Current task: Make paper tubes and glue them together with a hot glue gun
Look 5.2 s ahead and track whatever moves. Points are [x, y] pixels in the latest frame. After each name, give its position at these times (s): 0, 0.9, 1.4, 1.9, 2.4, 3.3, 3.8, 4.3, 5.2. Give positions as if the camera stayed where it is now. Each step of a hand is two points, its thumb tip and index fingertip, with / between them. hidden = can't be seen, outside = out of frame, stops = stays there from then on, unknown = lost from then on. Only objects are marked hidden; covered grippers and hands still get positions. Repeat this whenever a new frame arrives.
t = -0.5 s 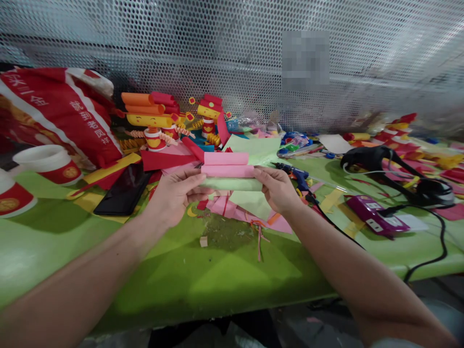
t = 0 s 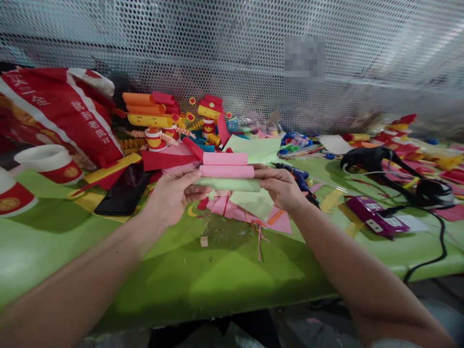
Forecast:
stack of pink and green paper tubes: [227, 172] [228, 177] [228, 179] [227, 176] [230, 171] [227, 188] stops
left hand: [200, 175]/[201, 172] [200, 181]/[204, 169] [198, 183]/[201, 172] [195, 181]/[203, 170] [194, 183]/[203, 170] [207, 190]/[220, 174] [209, 195]/[223, 181] [209, 195]/[222, 190] [216, 202]/[221, 195]
right hand: [257, 184]/[248, 178] [247, 183]/[255, 195] [250, 188]/[250, 197] [253, 195]/[242, 182] [250, 187]/[247, 179] [241, 203]/[238, 199] [241, 214]/[236, 202] [241, 215]/[237, 203] [241, 217]/[233, 199]

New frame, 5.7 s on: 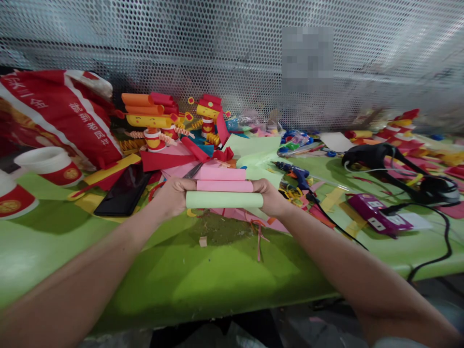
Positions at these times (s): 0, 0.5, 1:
left hand: [218, 210]/[217, 194] [210, 193]/[211, 183] [208, 196]/[210, 188]

